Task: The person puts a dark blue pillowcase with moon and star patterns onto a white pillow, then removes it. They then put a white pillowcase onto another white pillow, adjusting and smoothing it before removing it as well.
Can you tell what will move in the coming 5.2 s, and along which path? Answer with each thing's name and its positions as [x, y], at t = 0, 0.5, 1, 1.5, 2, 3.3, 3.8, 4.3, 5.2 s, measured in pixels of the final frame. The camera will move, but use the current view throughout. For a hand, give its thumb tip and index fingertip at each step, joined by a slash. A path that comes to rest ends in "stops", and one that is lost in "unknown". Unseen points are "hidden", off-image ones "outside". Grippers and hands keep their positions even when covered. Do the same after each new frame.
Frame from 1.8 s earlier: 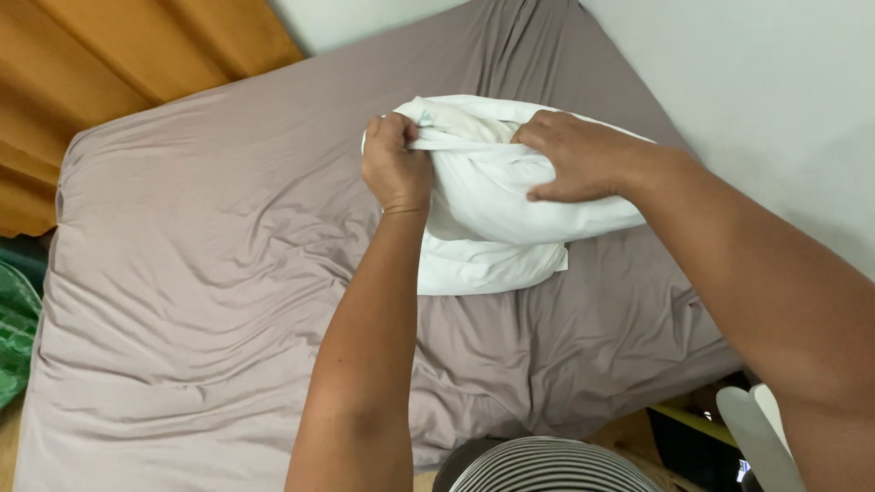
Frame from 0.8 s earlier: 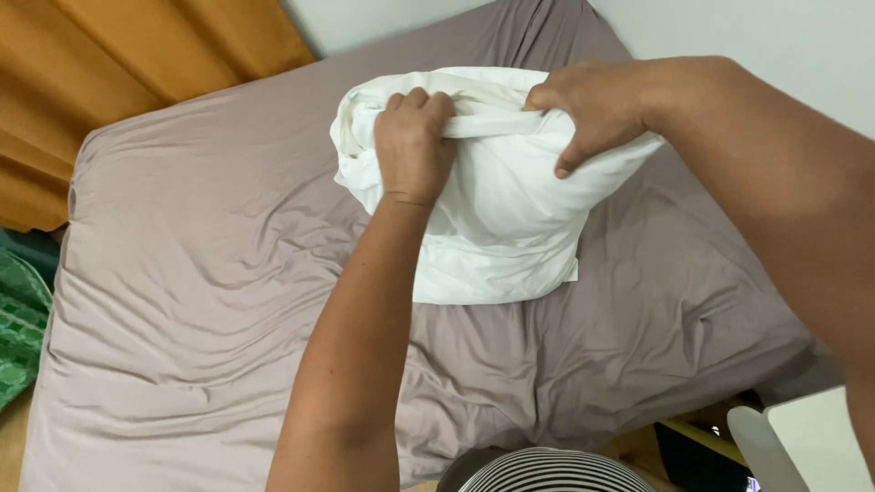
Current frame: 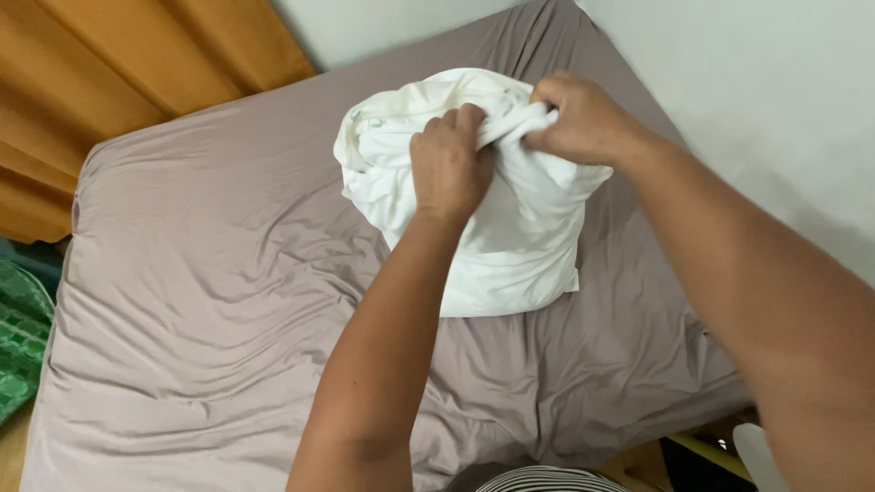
plain white pillowcase: [500, 212] [504, 223] [530, 240] [515, 257] [485, 227] [542, 256] [537, 241] [532, 252] [529, 245]
white pillow with green print: [485, 191] [489, 188] [477, 154] [458, 178] [462, 206] [571, 229] [566, 223] [568, 225] [562, 217]
left hand: [484, 148]/[475, 124] [483, 157]/[479, 150] [533, 186]/[530, 169] [531, 179]/[525, 178] [486, 63]/[477, 68] [520, 206]/[524, 201] [454, 168]/[463, 165] [464, 194]/[487, 187] [456, 160]/[484, 170]
right hand: [528, 147]/[536, 118] [562, 136]/[558, 126] [588, 120]/[592, 112] [564, 156]/[564, 148] [541, 38]/[501, 60] [482, 141]/[499, 162] [501, 182]/[498, 143] [555, 120]/[551, 120] [527, 134]/[538, 116]

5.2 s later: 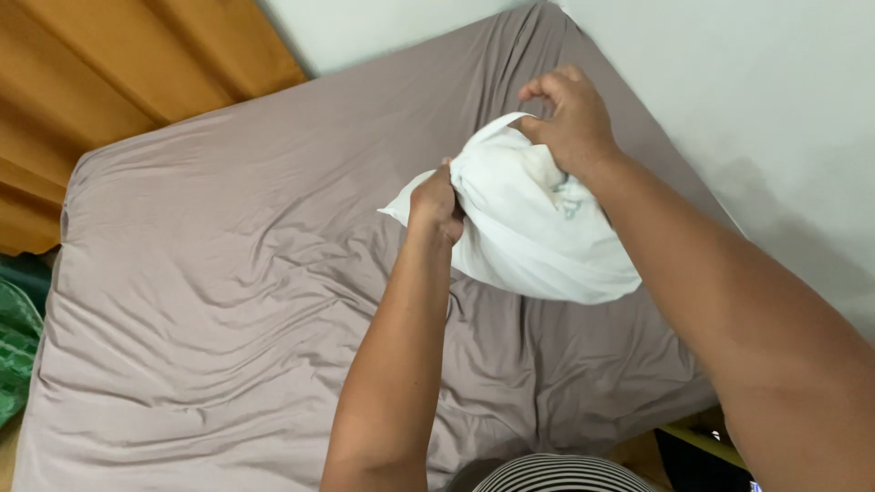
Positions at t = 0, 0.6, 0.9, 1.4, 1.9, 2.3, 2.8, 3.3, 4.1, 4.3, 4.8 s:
plain white pillowcase: [520, 239] [521, 247] [515, 262] [505, 290] [476, 161] [488, 167] [500, 167] [443, 116] [432, 147] [434, 146] [398, 200]
white pillow with green print: [550, 212] [545, 211] [535, 218] [511, 237] [498, 244] [487, 257] [500, 256] [541, 196] [536, 245] [537, 260] [525, 216]
left hand: [448, 159]/[475, 169] [408, 145]/[425, 153] [460, 156]/[454, 164] [420, 153]/[435, 165] [411, 189]/[416, 200] [469, 179]/[458, 168] [469, 167]/[474, 168] [447, 157]/[462, 157] [439, 174]/[460, 139] [439, 179]/[461, 148] [442, 187]/[473, 166]
right hand: [515, 133]/[524, 116] [499, 206]/[501, 191] [487, 218]/[494, 203] [509, 196]/[519, 171] [516, 147]/[508, 159] [473, 139]/[471, 160] [547, 202]/[569, 211] [510, 20]/[498, 35] [526, 150]/[530, 137] [505, 176]/[504, 165] [463, 84]/[454, 113]

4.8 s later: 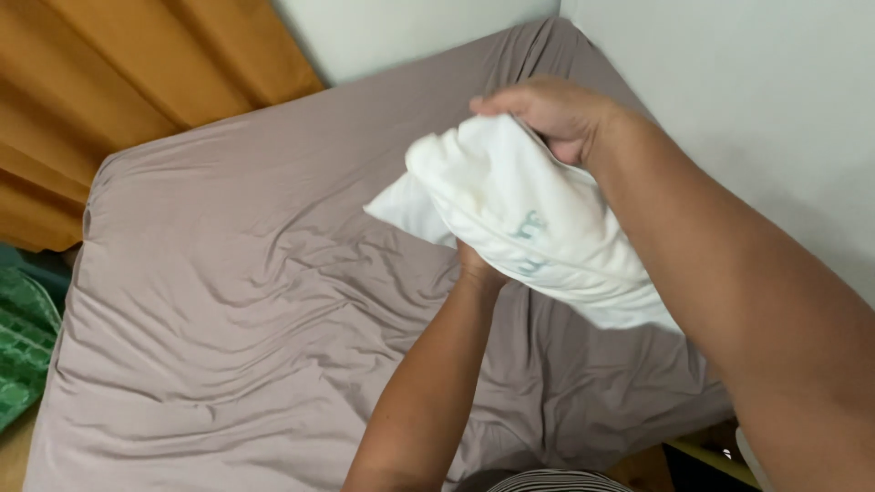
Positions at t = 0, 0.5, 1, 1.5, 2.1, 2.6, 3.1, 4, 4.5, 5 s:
plain white pillowcase: [413, 208] [402, 219] [470, 177] [479, 202] [470, 167] [570, 101] [508, 146] [500, 220] [482, 249] [485, 259]
white pillow with green print: [540, 225] [534, 284] [497, 252] [504, 299] [500, 272] [528, 265] [546, 279] [524, 323] [513, 347] [513, 359]
left hand: [456, 195]/[488, 175] [489, 206]/[482, 208] [396, 187]/[395, 195] [460, 200]/[459, 203] [423, 181]/[429, 201] [457, 209]/[447, 179] [487, 180]/[490, 170] [479, 248]/[476, 244] [478, 319]/[459, 335] [551, 333]/[541, 314]
right hand: [481, 94]/[471, 123] [472, 190]/[464, 198] [546, 191]/[554, 190] [497, 220]/[485, 195] [518, 164]/[511, 179] [467, 159]/[466, 174] [514, 194]/[513, 164] [515, 290]/[513, 252] [538, 298]/[541, 294] [579, 351]/[596, 326]

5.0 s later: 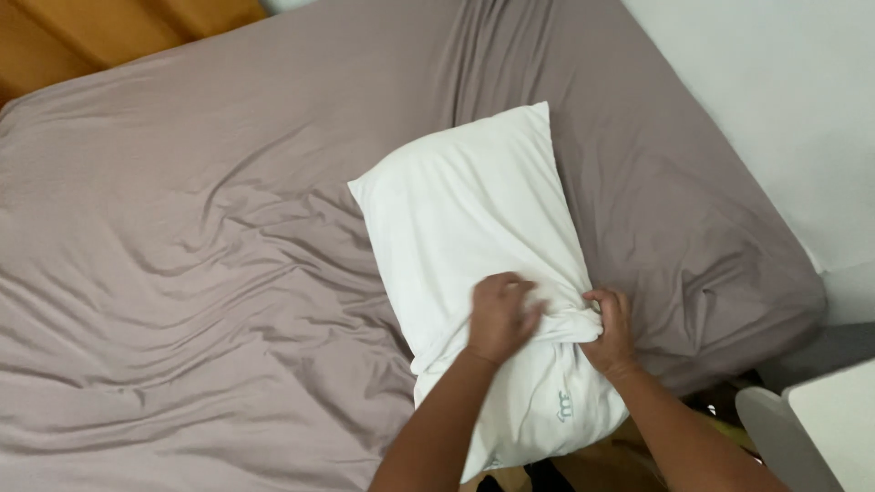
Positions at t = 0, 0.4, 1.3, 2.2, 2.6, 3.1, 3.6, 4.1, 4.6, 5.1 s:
plain white pillowcase: [468, 225] [472, 231] [410, 121] [431, 217] [403, 216] [388, 217] [376, 218] [411, 179] [430, 136] [453, 146]
white pillow with green print: [499, 335] [505, 317] [484, 240] [475, 310] [447, 313] [435, 298] [439, 309] [450, 294] [458, 232] [473, 231]
left hand: [541, 308]/[529, 288] [562, 302]/[553, 299] [454, 193]/[442, 185] [395, 289]/[401, 290] [405, 291]/[390, 263] [370, 280]/[369, 275] [401, 245]/[408, 249] [390, 200]/[398, 192] [467, 190]/[451, 177] [432, 221]/[424, 219]
right hand: [569, 322]/[587, 296] [608, 328]/[616, 318] [458, 166]/[463, 175] [464, 305]/[453, 257] [408, 282]/[408, 270] [475, 261]/[472, 248] [444, 265]/[446, 241] [468, 170]/[470, 201] [546, 166]/[541, 180] [481, 198]/[482, 197]

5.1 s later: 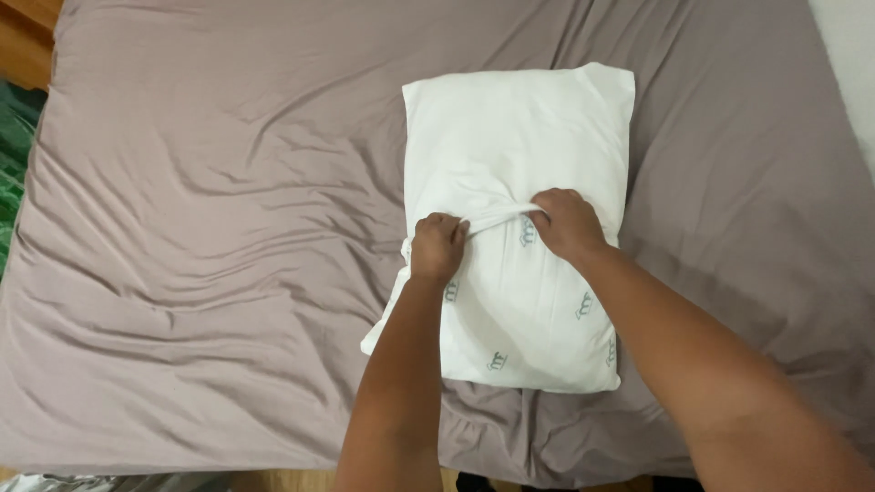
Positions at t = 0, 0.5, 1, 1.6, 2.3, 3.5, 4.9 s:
plain white pillowcase: [517, 144] [521, 131] [526, 116] [505, 88] [538, 81] [514, 164] [492, 104]
white pillow with green print: [513, 249] [521, 250] [523, 248] [507, 242] [532, 231] [519, 306] [532, 267]
left hand: [469, 226]/[460, 219] [498, 195]/[497, 191] [476, 173]/[482, 175] [571, 149]/[561, 172] [533, 182]/[529, 185] [497, 228]/[489, 226] [497, 168]/[497, 191]
right hand: [532, 214]/[534, 211] [517, 193]/[507, 187] [564, 150]/[552, 160] [569, 191]/[579, 151] [597, 181]/[592, 151] [542, 247]/[527, 210] [559, 113]/[542, 105]

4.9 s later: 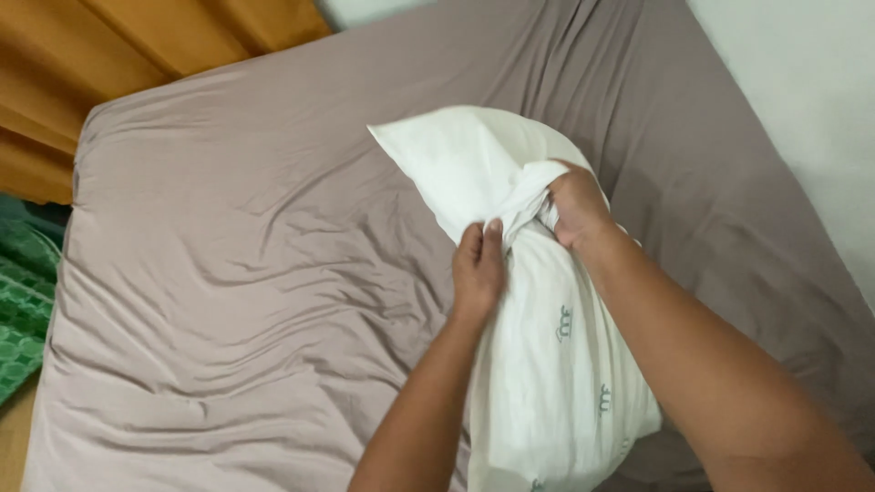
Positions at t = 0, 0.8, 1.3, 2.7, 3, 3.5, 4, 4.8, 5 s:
plain white pillowcase: [479, 167] [476, 187] [502, 193] [463, 98] [477, 93] [477, 183] [473, 167] [484, 161] [501, 164]
white pillow with green print: [540, 307] [515, 307] [531, 315] [520, 274] [535, 278] [509, 308] [505, 291] [497, 274] [506, 282]
left hand: [493, 223]/[496, 242] [497, 282]/[477, 252] [520, 265]/[510, 255] [496, 132]/[494, 161] [607, 155]/[569, 143] [503, 267]/[489, 234] [453, 239]/[443, 220] [435, 229]/[414, 208] [434, 225]/[430, 219]
right hand: [539, 167]/[523, 161] [559, 214]/[548, 208] [547, 243]/[537, 228] [573, 99]/[542, 94] [595, 167]/[586, 162] [542, 262]/[536, 230] [524, 191]/[519, 187] [483, 196]/[483, 199] [492, 200]/[499, 196]

